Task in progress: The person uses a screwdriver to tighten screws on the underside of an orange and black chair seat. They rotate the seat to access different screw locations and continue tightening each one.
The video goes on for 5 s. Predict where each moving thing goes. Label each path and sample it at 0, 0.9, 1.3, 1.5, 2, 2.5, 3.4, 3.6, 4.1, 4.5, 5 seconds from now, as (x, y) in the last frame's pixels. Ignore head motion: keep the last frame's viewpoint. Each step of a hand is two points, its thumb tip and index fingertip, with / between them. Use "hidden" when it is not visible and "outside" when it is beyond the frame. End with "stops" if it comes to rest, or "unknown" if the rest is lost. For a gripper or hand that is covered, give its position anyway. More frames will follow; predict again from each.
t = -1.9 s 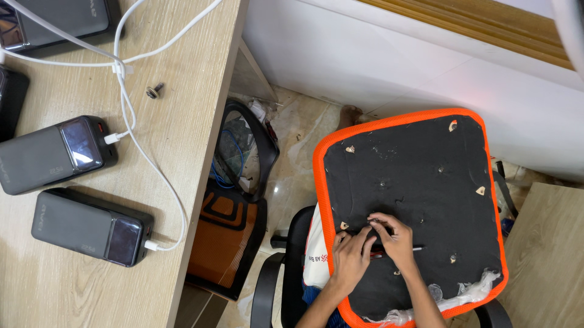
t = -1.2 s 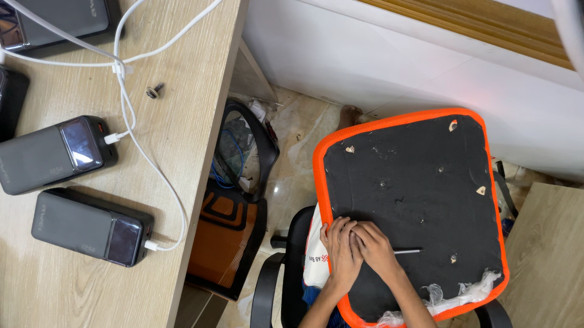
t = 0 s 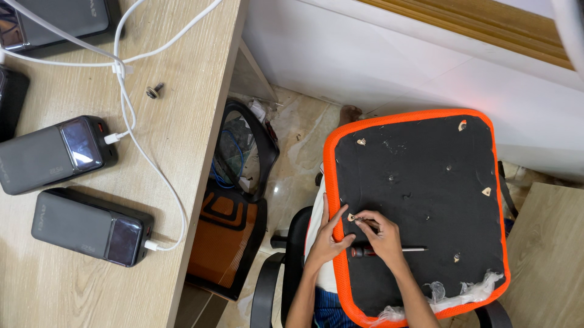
orange and black chair seat: (416, 216) (435, 222) stops
small dark screw: (355, 219) (373, 212) hidden hidden hidden (378, 216) (376, 213) (376, 214) (376, 214) (375, 213) hidden
left hand: (353, 238)/(347, 206) (371, 234)/(373, 201) (371, 223)/(383, 203) (378, 220)/(388, 201) (372, 219)/(382, 200) (369, 217)/(383, 201) (367, 216)/(382, 202) stops
right hand: (360, 222)/(359, 214) (376, 217)/(378, 211) (378, 218)/(383, 213) (380, 218)/(384, 214) (378, 216)/(382, 212) (377, 218)/(382, 210) (375, 215)/(380, 212) stops

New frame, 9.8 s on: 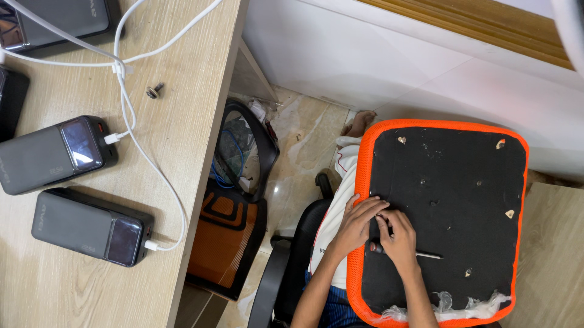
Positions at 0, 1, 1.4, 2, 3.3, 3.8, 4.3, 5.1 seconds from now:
red and black screwdriver: (399, 251) (399, 251) (399, 251) (399, 251) (399, 251) (399, 251) (399, 251) (404, 265)
left hand: (367, 218)/(385, 204) (366, 219)/(385, 205) (366, 218)/(384, 204) (366, 218)/(384, 205) (365, 219)/(384, 205) (365, 219)/(383, 205) (365, 219)/(384, 205) (380, 220)/(377, 212)
right hand: (378, 218)/(381, 212) (377, 217)/(382, 212) (376, 216)/(383, 210) (377, 216)/(382, 210) (376, 217)/(382, 210) (374, 219)/(383, 210) (376, 217)/(382, 209) (396, 271)/(398, 249)

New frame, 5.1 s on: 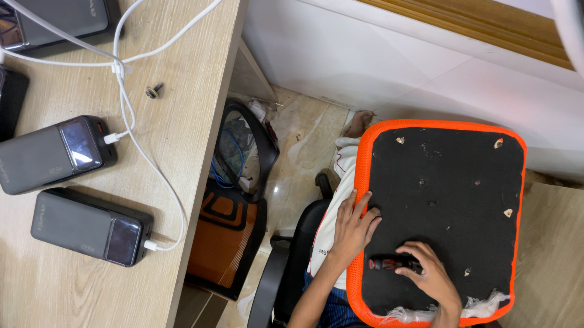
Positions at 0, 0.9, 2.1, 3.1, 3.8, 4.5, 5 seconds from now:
red and black screwdriver: (403, 265) (422, 201) (427, 238) (412, 236) (417, 237) (405, 235) (418, 231)
left hand: (380, 220)/(376, 212) (379, 228)/(376, 217) (379, 227)/(376, 217) (375, 227)/(381, 220) stops
right hand: (395, 271)/(397, 250) (408, 215)/(416, 196) (401, 230)/(409, 221) (388, 225)/(389, 222) stops

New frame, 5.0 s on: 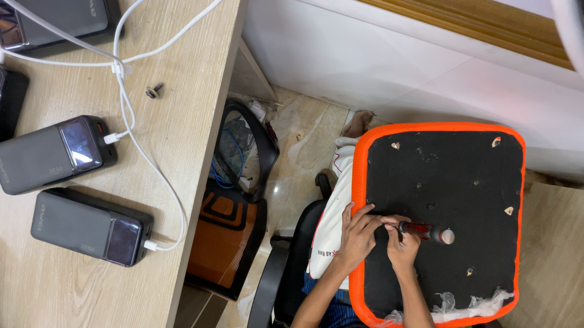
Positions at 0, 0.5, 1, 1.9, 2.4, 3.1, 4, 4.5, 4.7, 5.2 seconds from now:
red and black screwdriver: (417, 231) (403, 238) (399, 239) (402, 236) (413, 233) (408, 236) (422, 237) (401, 245) (401, 244) (466, 223)
left hand: (370, 225)/(381, 219) (372, 224)/(382, 220) (373, 224)/(382, 221) (372, 224)/(382, 220) (376, 225)/(383, 222) (373, 226)/(382, 221) (377, 225)/(383, 221) (374, 224)/(381, 221) (373, 225)/(382, 222) (377, 220)/(353, 189)
right hand: (387, 222)/(385, 220) (384, 226)/(383, 223) (381, 226)/(383, 224) (385, 226)/(386, 224) (389, 223)/(388, 221) (395, 235)/(393, 226) (398, 235)/(402, 225) (381, 241)/(386, 228) (384, 240)/(390, 228) (453, 224)/(448, 219)

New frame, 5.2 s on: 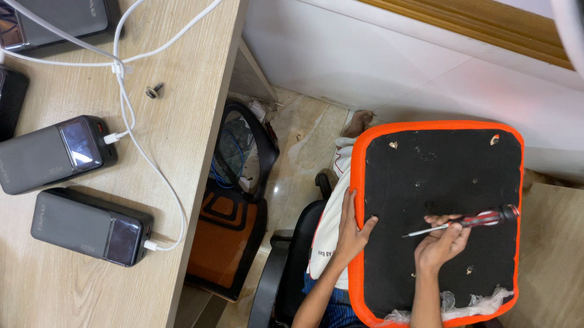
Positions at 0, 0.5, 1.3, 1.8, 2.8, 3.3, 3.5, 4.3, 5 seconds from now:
orange and black chair seat: (436, 224) (433, 225) (414, 217) (412, 215) (408, 202) (411, 202) stops
red and black screwdriver: (466, 222) (472, 201) (511, 225) (507, 222) (508, 232) (486, 248) (455, 254) (463, 273) (465, 277)
left hand: (376, 220)/(353, 189) (376, 234)/(353, 193) (345, 204)/(333, 167) (345, 215)/(321, 180) (410, 262)/(415, 243) (414, 265)/(423, 262) (414, 264)/(423, 261) (420, 262)/(421, 259) (416, 267)/(422, 262)
right hand: (453, 223)/(448, 218) (464, 208)/(457, 207) (506, 225)/(498, 227) (501, 225)/(498, 223) (509, 235)/(498, 231) (464, 254)/(468, 248) (443, 257)/(448, 252) (442, 267)/(449, 258) (445, 273)/(454, 263)

